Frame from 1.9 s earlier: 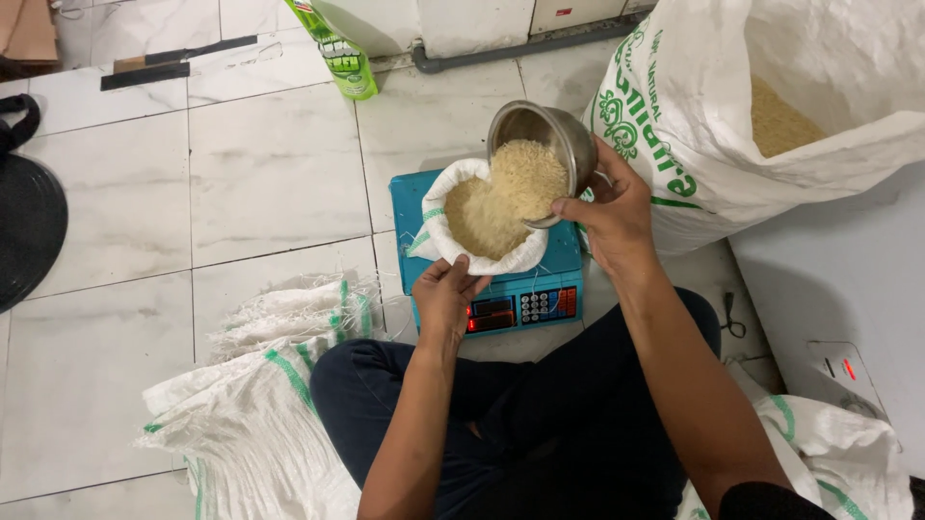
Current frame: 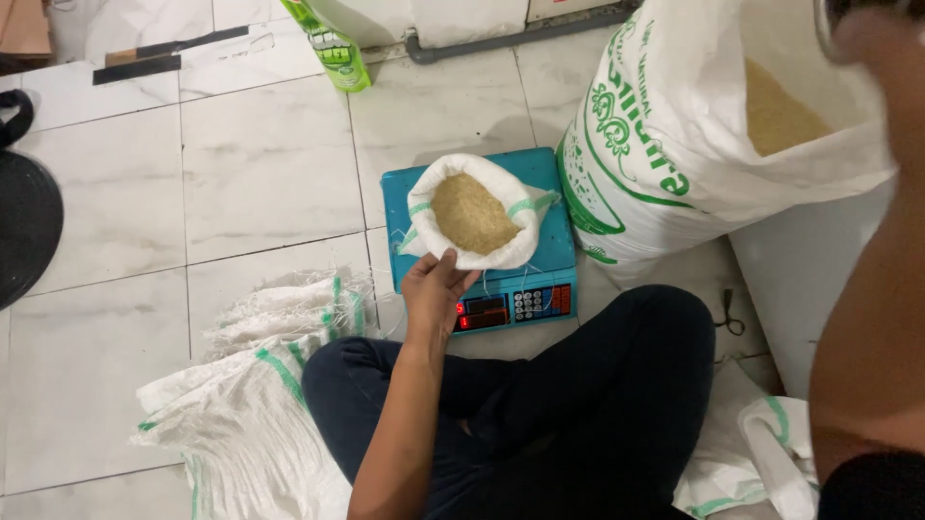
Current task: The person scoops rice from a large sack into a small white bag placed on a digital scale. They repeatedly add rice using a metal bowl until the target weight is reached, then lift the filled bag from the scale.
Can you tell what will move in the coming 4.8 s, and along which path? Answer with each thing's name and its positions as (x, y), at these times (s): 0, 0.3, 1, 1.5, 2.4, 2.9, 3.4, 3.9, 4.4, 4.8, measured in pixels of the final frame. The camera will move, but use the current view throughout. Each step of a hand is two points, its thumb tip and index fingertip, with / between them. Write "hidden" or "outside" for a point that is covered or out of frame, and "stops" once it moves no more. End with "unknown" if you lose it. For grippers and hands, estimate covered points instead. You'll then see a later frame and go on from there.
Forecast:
stainless steel bowl: (853, 20) (767, 24) (718, 36) outside (549, 114) (529, 141) (529, 140) (528, 143) (525, 145) (519, 151)
left hand: (454, 252)/(447, 267) (456, 261)/(450, 274) (440, 252)/(433, 259) (461, 253)/(441, 261) (461, 270)/(460, 269) stops
right hand: (846, 25)/(853, 23) (765, 9)/outside (724, 37)/(705, 51) outside (575, 179)/(577, 112) (539, 198)/(567, 126) (534, 200)/(571, 115) (529, 206)/(571, 110) (527, 206)/(568, 109) (520, 212)/(563, 116)

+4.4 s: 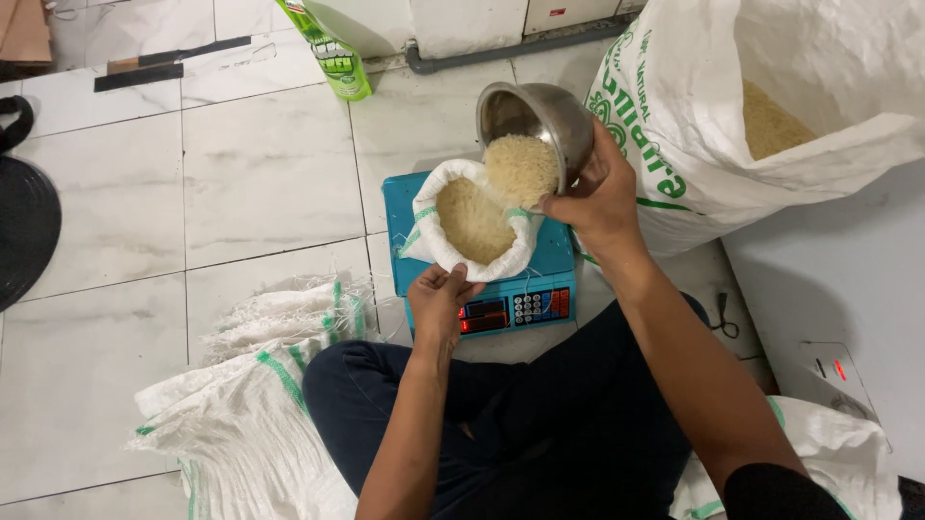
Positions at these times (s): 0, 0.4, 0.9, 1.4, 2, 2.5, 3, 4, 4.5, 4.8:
stainless steel bowl: (535, 143) (529, 149) (487, 177) (510, 191) (541, 140) (637, 278) (813, 16) (728, 89) (891, 45) (750, 71)
small white woven bag with green stripe: (474, 221) (475, 221) (467, 245) (473, 241) (482, 227) stops
left hand: (464, 264)/(465, 265) (465, 262)/(466, 264) (466, 270)/(466, 270) (454, 223)/(427, 227) (416, 226)/(412, 224) (460, 231)/(450, 205) (675, 164)/(710, 152) (547, 248)/(553, 237) (404, 281)/(403, 283) (437, 267)/(430, 275)
right hand: (537, 203)/(577, 108) (529, 208)/(572, 115) (513, 243)/(522, 118) (542, 202)/(524, 198) (557, 173)/(556, 172) (644, 302)/(614, 256) (897, 19)/outside (756, 110)/(733, 106) (840, 66)/(858, 3) (868, 66)/outside

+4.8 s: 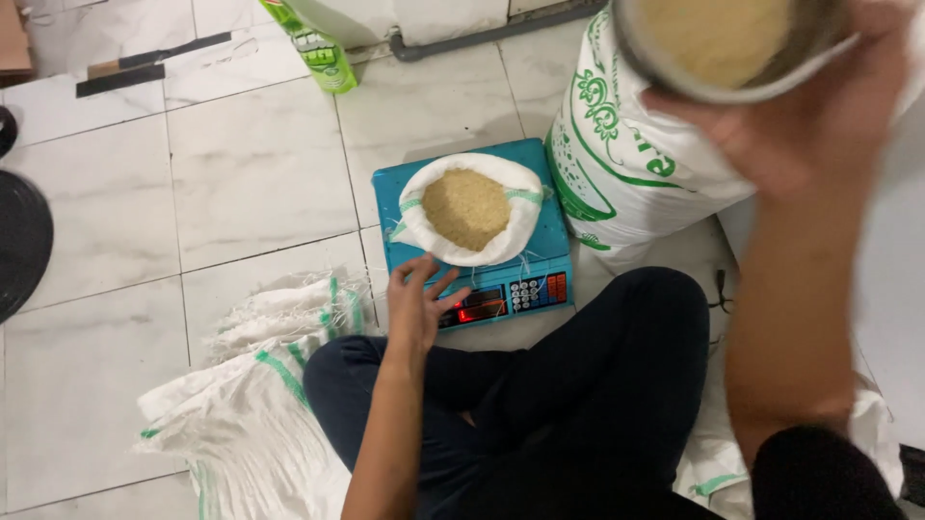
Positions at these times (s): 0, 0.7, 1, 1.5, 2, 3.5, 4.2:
stainless steel bowl: (730, 36) (518, 138) (523, 136) (521, 134) (523, 132) (484, 149) (817, 309)
left hand: (428, 256)/(423, 265) (453, 260)/(450, 261) (455, 257)/(450, 255) (456, 255)/(450, 252) (455, 255)/(451, 252) (456, 256)/(451, 254) (454, 234)/(437, 221)
right hand: (849, 22)/outside (524, 186)/(542, 133) (525, 185)/(552, 118) (525, 187)/(557, 109) (528, 188)/(561, 105) (509, 207)/(519, 97) (797, 281)/(744, 292)

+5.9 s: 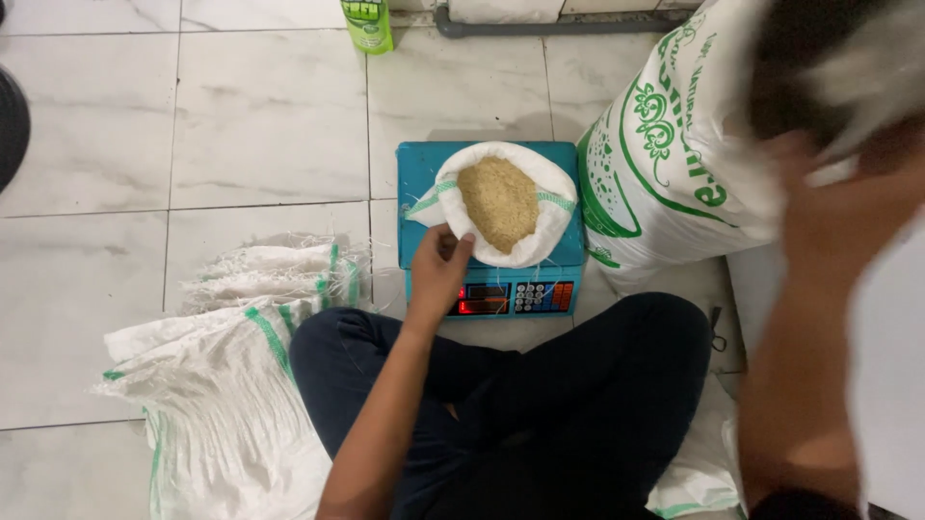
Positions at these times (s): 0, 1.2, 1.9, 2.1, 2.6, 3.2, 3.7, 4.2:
stainless steel bowl: hidden (567, 184) (597, 208) (711, 261) outside (769, 95) stops
left hand: (469, 236)/(463, 231) (444, 230)/(440, 224) (448, 229)/(440, 223) (439, 235)/(438, 231) (428, 238)/(431, 238) (441, 214)/(430, 204) (430, 202)/(424, 190) (418, 177)/(415, 161)

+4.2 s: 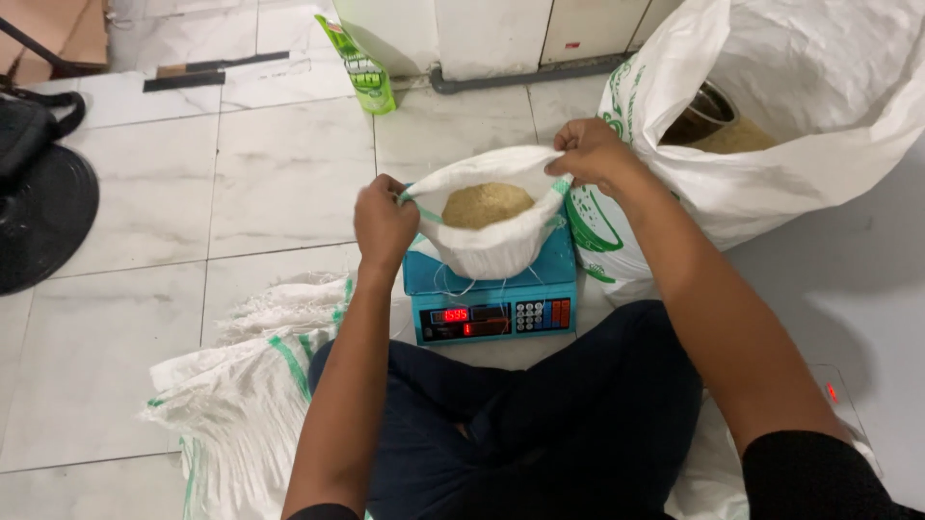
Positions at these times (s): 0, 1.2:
left hand: (411, 205)/(408, 193) (433, 327)/(389, 236)
right hand: (548, 166)/(555, 150) (541, 298)/(579, 230)

